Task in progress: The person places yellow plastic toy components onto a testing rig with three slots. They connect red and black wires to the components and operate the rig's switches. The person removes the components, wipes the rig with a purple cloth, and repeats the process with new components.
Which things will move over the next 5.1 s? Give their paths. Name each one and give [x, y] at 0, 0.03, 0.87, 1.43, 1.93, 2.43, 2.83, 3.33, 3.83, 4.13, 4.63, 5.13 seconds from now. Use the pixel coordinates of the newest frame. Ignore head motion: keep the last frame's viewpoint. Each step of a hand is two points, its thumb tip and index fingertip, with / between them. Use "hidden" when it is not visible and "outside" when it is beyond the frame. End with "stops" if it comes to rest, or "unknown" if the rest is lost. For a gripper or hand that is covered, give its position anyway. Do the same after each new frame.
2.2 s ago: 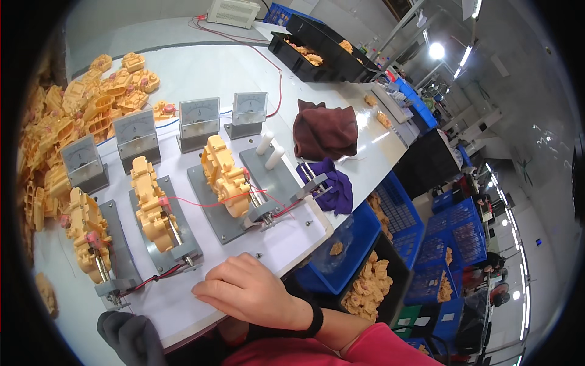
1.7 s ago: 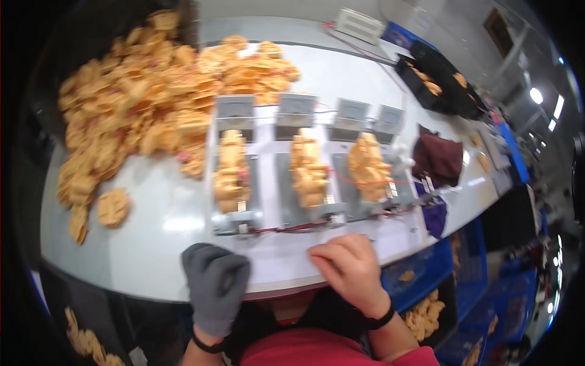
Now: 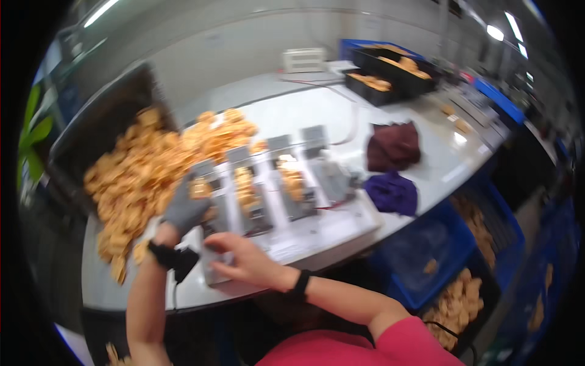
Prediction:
yellow plastic gearbox: [202, 194] [202, 188] [474, 241] hidden hidden hidden hidden hidden hidden hidden hidden hidden
left hand: [203, 200]/[194, 173] [195, 194]/[186, 168] [233, 293]/[231, 261] [183, 281]/[177, 266] [197, 286]/[202, 276] [190, 290]/[197, 278] [191, 290]/[198, 280] [206, 288]/[207, 276] [207, 286]/[208, 274] [207, 285]/[208, 274] [206, 283]/[208, 272] [197, 271]/[192, 258]
right hand: [214, 265]/[207, 241] [212, 265]/[206, 238] [479, 247]/[475, 249] [387, 244]/[385, 241] [278, 258]/[275, 251] [274, 259]/[272, 251] [275, 260]/[272, 251] [282, 259]/[278, 251] [283, 258]/[279, 251] [282, 258]/[278, 252] [280, 257]/[278, 252] [275, 251]/[275, 238]

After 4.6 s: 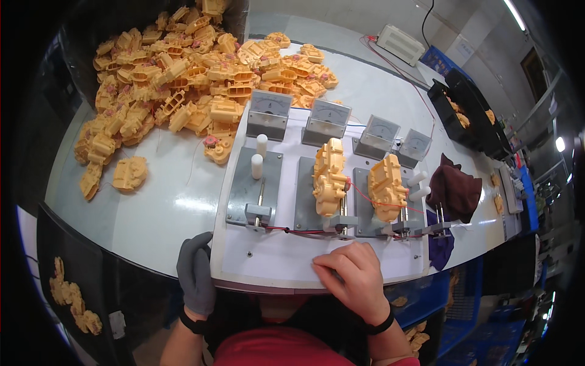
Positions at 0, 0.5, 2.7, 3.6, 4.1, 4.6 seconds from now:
left hand: [200, 252]/[207, 238] [196, 237]/[195, 217] [178, 246]/[180, 230] [177, 242]/[184, 225] [180, 241]/[184, 223] [185, 241]/[190, 227]
right hand: [318, 266]/[322, 262] [318, 260]/[329, 248] [375, 267]/[382, 258] [365, 263]/[370, 257] stops

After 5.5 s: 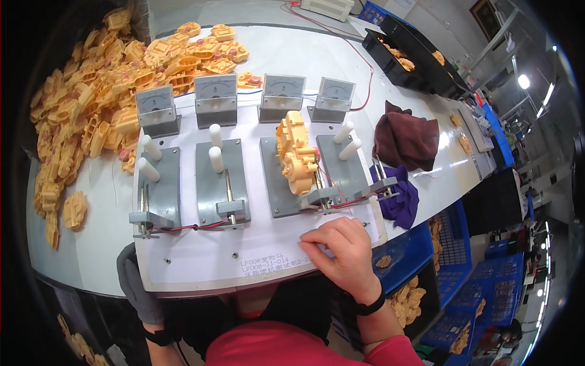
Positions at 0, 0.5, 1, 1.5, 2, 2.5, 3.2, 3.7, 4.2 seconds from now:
yellow plastic gearbox: [296, 154] [296, 154] [296, 154] [296, 154] [296, 154] [296, 154] [296, 154] [335, 237] [362, 297]
right hand: [305, 243]/[309, 240] [307, 242]/[310, 238] [309, 236]/[311, 234] [308, 235]/[310, 232] [304, 235]/[307, 233] [295, 236]/[301, 232] [305, 236]/[329, 200] [291, 235]/[303, 214] [346, 291]/[370, 264]

